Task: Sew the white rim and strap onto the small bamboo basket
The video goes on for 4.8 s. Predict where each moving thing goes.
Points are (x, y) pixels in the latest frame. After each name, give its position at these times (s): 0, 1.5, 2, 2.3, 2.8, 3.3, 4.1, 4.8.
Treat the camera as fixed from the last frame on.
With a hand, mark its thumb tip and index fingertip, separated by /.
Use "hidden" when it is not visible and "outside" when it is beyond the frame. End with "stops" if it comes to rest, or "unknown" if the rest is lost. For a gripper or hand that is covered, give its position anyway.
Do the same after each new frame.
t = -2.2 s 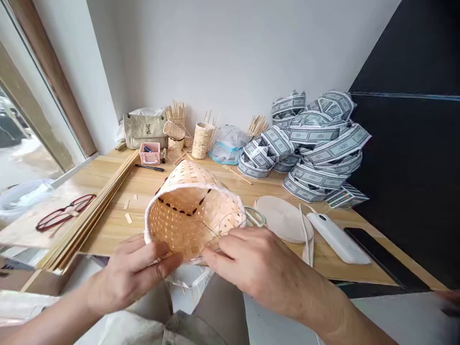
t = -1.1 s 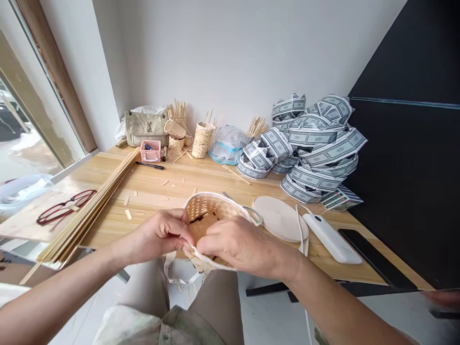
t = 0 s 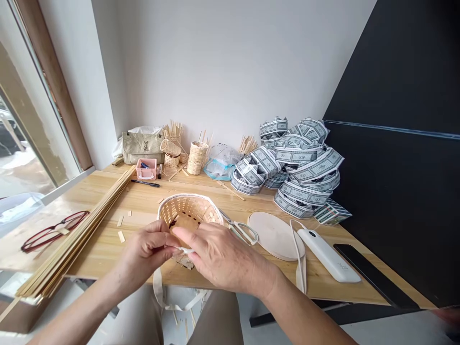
small woven bamboo basket: (188, 224) (151, 184) (166, 200) (183, 210) (185, 210) (163, 199) (180, 211) (189, 214)
needle with dark thread: hidden (248, 254) (228, 245) (179, 232) (178, 230) (183, 237) (189, 247) (193, 245)
white fabric strap: (158, 287) (143, 277) (138, 279) (147, 285) (149, 283) (156, 300) (169, 304) (164, 305)
left hand: (177, 246)/(183, 251) (152, 216)/(158, 214) (154, 213)/(154, 214) (166, 223)/(164, 226) (168, 225)/(168, 229) (166, 233)/(174, 229) (180, 248)/(186, 245) (174, 253)/(187, 252)
right hand: (189, 249)/(177, 235) (266, 248)/(258, 252) (230, 245)/(221, 245) (195, 242)/(179, 233) (194, 245)/(179, 227) (196, 245)/(182, 248) (199, 245)/(185, 233) (201, 241)/(196, 255)

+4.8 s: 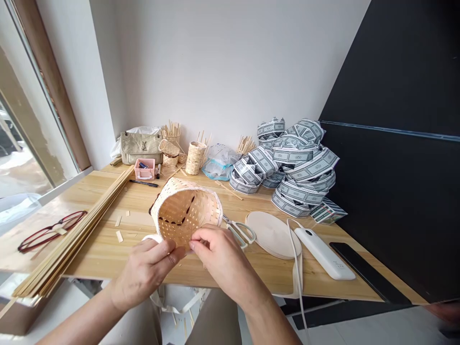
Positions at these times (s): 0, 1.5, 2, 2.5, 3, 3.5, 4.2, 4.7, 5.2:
small woven bamboo basket: (187, 213) (191, 227) (183, 223) (184, 223) (191, 240) (189, 259) (189, 254) (188, 245) (190, 239)
needle with dark thread: (191, 243) (285, 210) (195, 258) (195, 256) (194, 265) (188, 267) hidden hidden hidden
white fabric strap: (162, 302) (148, 290) (161, 300) (163, 297) (152, 294) (148, 293) (152, 293) (151, 289) (152, 287)
left hand: (172, 251)/(185, 250) (176, 250)/(179, 253) (153, 273)/(171, 267) (154, 270)/(171, 267) (172, 264)/(182, 268) (176, 264)/(182, 276) (180, 261)/(184, 270) (178, 254)/(182, 260) (178, 246)/(175, 256)
right hand: (199, 239)/(194, 253) (295, 202)/(295, 206) (205, 255)/(206, 268) (204, 255)/(206, 268) (202, 254)/(204, 268) (198, 262)/(199, 274) (185, 263)/(191, 276) (185, 263)/(189, 268) (185, 256)/(163, 234)

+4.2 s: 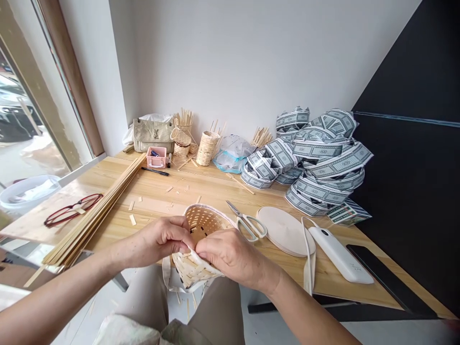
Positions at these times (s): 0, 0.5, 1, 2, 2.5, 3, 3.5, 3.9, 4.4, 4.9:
small woven bamboo basket: (203, 241) (202, 232) (204, 227) (206, 210) (211, 213) (167, 176) (174, 181) (202, 199) (203, 201) (182, 185)
needle with dark thread: hidden hidden hidden (200, 235) (204, 238) (264, 244) (274, 235) (197, 213) (198, 214) (204, 225)
white fabric strap: (167, 274) (166, 271) (167, 269) (177, 264) (182, 253) (164, 263) (156, 261) (167, 259) (169, 260) (174, 276)
left hand: (195, 247)/(198, 256) (192, 241)/(195, 247) (191, 233)/(188, 242) (198, 226)/(195, 233) (204, 224)/(198, 231) (170, 214)/(181, 210) (171, 208)/(176, 209) (184, 211)/(186, 208) (188, 213)/(188, 212) (186, 222)/(196, 218)
right hand: (198, 249)/(203, 262) (198, 249)/(202, 254) (199, 243)/(177, 220) (197, 256)/(196, 268) (187, 269)/(186, 282) (293, 234)/(281, 236) (291, 235)/(281, 234) (214, 227)/(198, 215) (215, 233)/(198, 214) (218, 233)/(203, 241)

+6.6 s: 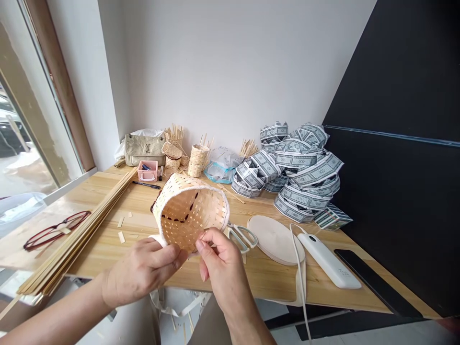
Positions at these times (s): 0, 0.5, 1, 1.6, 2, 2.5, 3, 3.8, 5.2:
small woven bamboo basket: (190, 213) (193, 230) (187, 245) (186, 218) (187, 223) (188, 225) (190, 228) (203, 257) (194, 239)
needle with dark thread: (201, 237) (237, 221) (280, 217) (280, 236) (197, 259) (195, 261) (196, 262) (194, 268) hidden
white fabric strap: (160, 303) (154, 297) (150, 290) (157, 299) (164, 306) (162, 302) (160, 303) (156, 297) (161, 288)
left hand: (178, 257)/(183, 257) (179, 255)/(186, 260) (178, 249)/(173, 257) (160, 264)/(182, 259) (156, 276)/(180, 271) (160, 277)/(178, 268) (163, 274)/(181, 269) (187, 267)/(188, 280) (183, 248)/(183, 259)
right hand: (198, 237)/(199, 249) (235, 223)/(232, 231) (289, 210)/(289, 215) (290, 220)/(286, 221) (207, 256)/(208, 267) (205, 258)/(205, 268) (205, 259)/(208, 271) (203, 260)/(200, 276) (189, 254)/(169, 230)

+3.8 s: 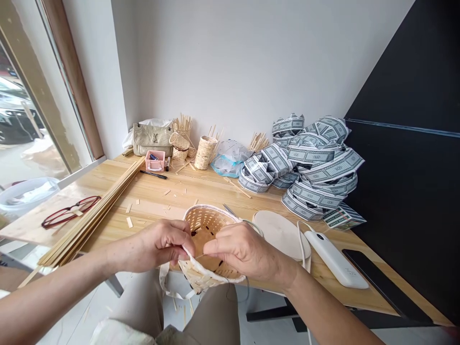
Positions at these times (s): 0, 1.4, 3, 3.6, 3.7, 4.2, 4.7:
small woven bamboo basket: (210, 244) (200, 228) (181, 198) (192, 201) (192, 201) (174, 186) (184, 195)
needle with dark thread: (201, 255) hidden hidden (188, 217) (187, 217) (188, 219) (196, 235)
white fabric strap: (164, 278) (168, 271) (152, 258) (157, 263) (157, 263) (160, 276) (168, 287)
left hand: (193, 253)/(194, 265) (190, 235)/(190, 246) (168, 204)/(169, 207) (178, 212)/(179, 217) (178, 213)/(179, 218) (177, 218)/(183, 218) (186, 232)/(198, 230)
right hand: (210, 248)/(206, 262) (196, 241)/(177, 217) unknown

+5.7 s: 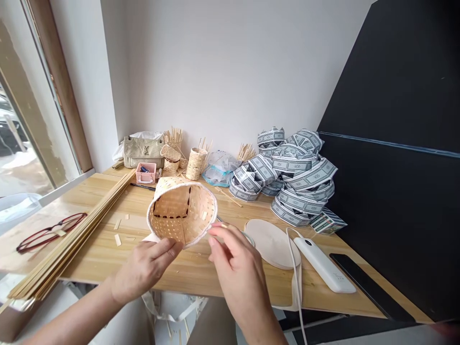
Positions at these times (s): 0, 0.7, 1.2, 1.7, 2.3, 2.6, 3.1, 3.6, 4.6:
small woven bamboo basket: (181, 212) (184, 229) (184, 246) (186, 247) (185, 250) (186, 252) (187, 254) (188, 254) (192, 252)
needle with dark thread: (184, 234) (207, 233) (266, 204) (244, 216) hidden hidden hidden hidden hidden
white fabric strap: (152, 307) (147, 311) (140, 297) (146, 298) (147, 297) (149, 291) (151, 289) (152, 287) (158, 293)
left hand: (169, 252)/(184, 247) (172, 261)/(181, 269) (176, 255)/(170, 261) (178, 257)/(175, 261) (166, 259)/(174, 243) (160, 261)/(160, 269) (168, 257)/(161, 254) (174, 257)/(172, 262) (164, 266)/(173, 278)
right hand: (212, 239)/(202, 236) (207, 222)/(209, 232) (264, 204)/(267, 206) (241, 219)/(244, 218) (193, 264)/(193, 275) (195, 268)/(198, 282) (195, 273)/(199, 285) stops

